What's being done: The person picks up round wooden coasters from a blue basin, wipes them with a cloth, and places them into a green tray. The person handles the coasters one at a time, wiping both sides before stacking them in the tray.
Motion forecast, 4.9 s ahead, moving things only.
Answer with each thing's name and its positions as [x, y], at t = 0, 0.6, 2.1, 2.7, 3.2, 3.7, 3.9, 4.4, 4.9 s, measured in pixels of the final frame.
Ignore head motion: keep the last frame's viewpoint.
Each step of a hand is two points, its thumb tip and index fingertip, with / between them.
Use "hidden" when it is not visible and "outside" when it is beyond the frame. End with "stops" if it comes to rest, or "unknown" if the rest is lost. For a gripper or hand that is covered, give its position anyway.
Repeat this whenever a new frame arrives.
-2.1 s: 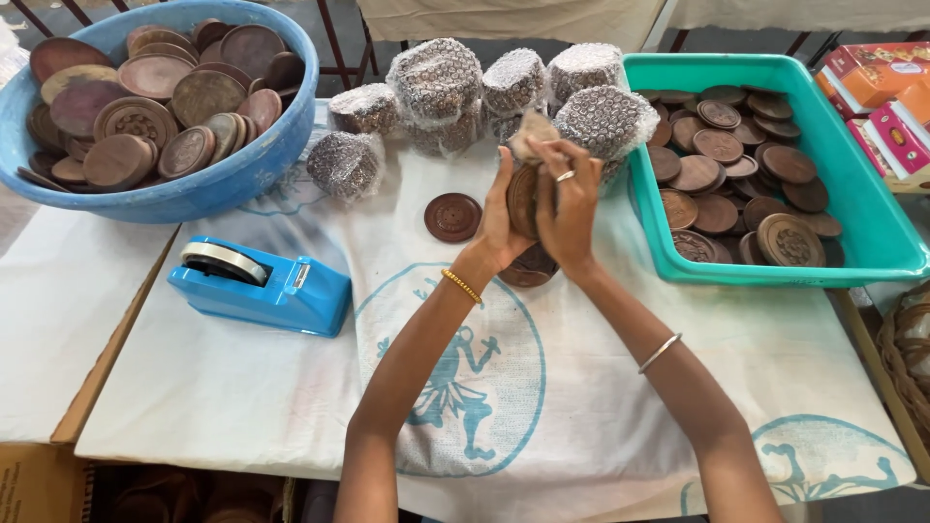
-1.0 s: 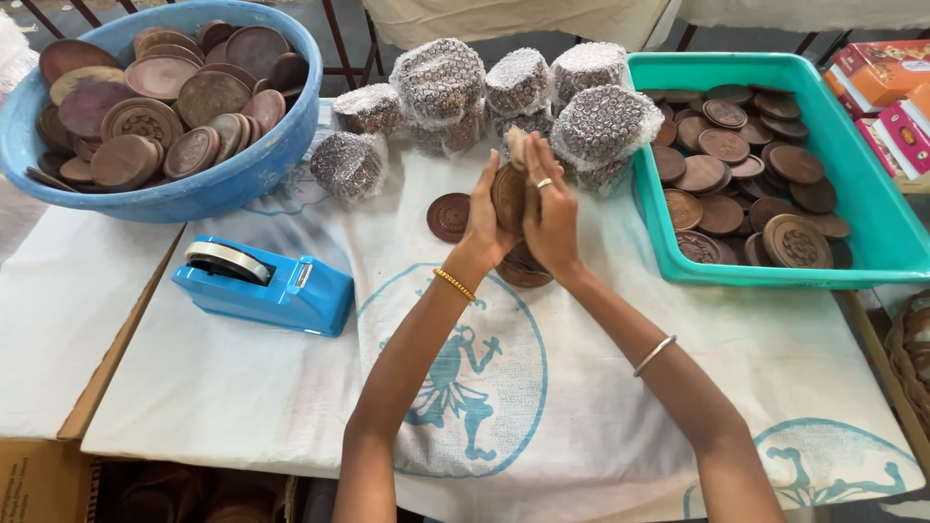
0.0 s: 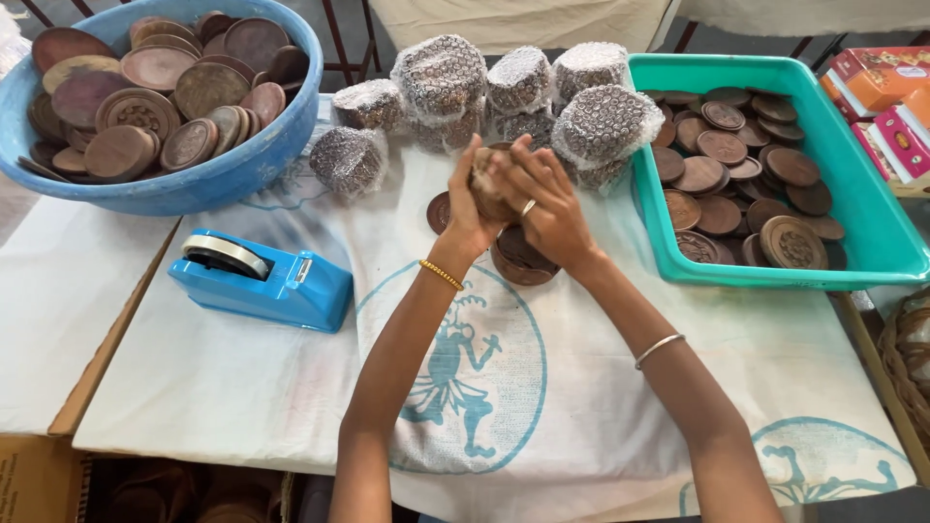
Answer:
beige wiping cloth: [490, 180] [473, 183] [497, 224] [492, 214] [513, 225] [505, 173] [487, 185] [521, 215] [497, 204]
light brown carved wooden coaster: [496, 177] [494, 174] [514, 192] [513, 194] [512, 190] [513, 203] stops
left hand: [470, 140]/[525, 139] [446, 148]/[509, 136] [473, 172]/[530, 158] [480, 166]/[540, 161] [484, 162]/[532, 153] [494, 175]/[523, 168] [500, 184]/[536, 159] [479, 167]/[523, 156] [504, 178]/[542, 165]
right hand: [512, 193]/[486, 179] [492, 204]/[470, 185] [499, 220]/[501, 201] [493, 215]/[496, 199] [527, 211]/[531, 201] [510, 186]/[511, 172] [506, 193]/[501, 186] [533, 207]/[542, 181] [506, 193]/[508, 174]

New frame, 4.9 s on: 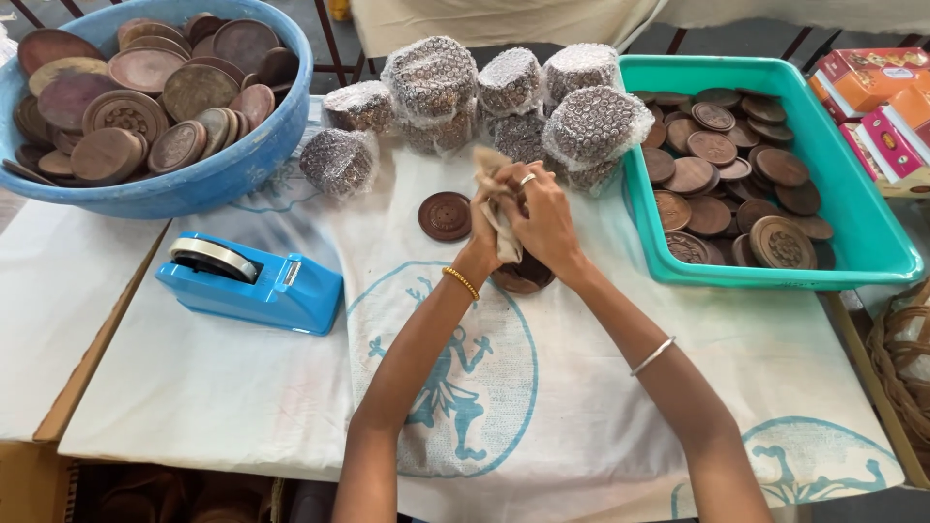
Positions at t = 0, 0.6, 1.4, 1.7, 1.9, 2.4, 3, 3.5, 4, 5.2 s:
beige wiping cloth: [496, 203] [533, 192] [502, 187] [512, 237] [496, 230] [528, 185] [511, 222] [496, 225] [533, 224] [597, 184]
light brown carved wooden coaster: [506, 198] [510, 197] [510, 195] [502, 193] [501, 191] [503, 196] [506, 198] [508, 196] [502, 181] [522, 253]
left hand: [502, 177]/[540, 164] [481, 165]/[531, 159] [490, 175]/[520, 172] [476, 168]/[518, 155] [476, 166]/[517, 155] [478, 168]/[511, 161] [485, 166]/[525, 155] [490, 166]/[533, 156] [491, 145]/[512, 135] [522, 261]/[500, 241]
right hand: [505, 192]/[506, 173] [544, 196]/[540, 179] [513, 177]/[515, 160] [503, 222]/[504, 210] [490, 227]/[491, 212] [537, 172]/[534, 155] [542, 211]/[541, 190] [500, 220]/[497, 202] [536, 197]/[539, 174] [599, 162]/[612, 147]

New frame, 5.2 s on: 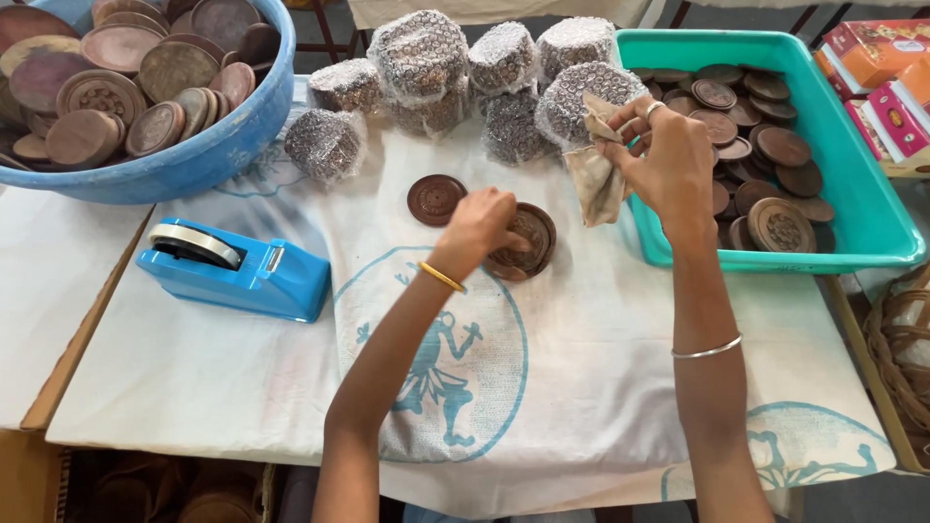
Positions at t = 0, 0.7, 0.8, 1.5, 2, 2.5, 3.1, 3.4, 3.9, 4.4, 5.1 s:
beige wiping cloth: [597, 167] [577, 183] [575, 184] [569, 133] [545, 106] [525, 126] [536, 158] [499, 139] [540, 159] [512, 164] [571, 176]
dark reddish-brown wooden coaster: [436, 199] [436, 199] [436, 199] [474, 149] [520, 163] [518, 188] [534, 200] [496, 181] [513, 192] [531, 208] [570, 212]
left hand: [522, 247]/[499, 227] [527, 256]/[520, 201] [533, 245]/[523, 208] [495, 177]/[449, 112] [510, 136]/[550, 130] [512, 141]/[565, 150] [533, 165]/[563, 166] [487, 147]/[520, 124] [493, 157]/[565, 165] [508, 180]/[551, 182] [522, 200]/[574, 216]
right hand: [600, 144]/[613, 128] [576, 163]/[584, 147] [577, 165]/[584, 147] [592, 105]/[609, 96] [535, 147]/[528, 103] [519, 169]/[512, 123] [553, 147]/[530, 141] [506, 194]/[510, 142] [545, 163]/[540, 122] [514, 203]/[507, 158] [579, 144]/[568, 160]

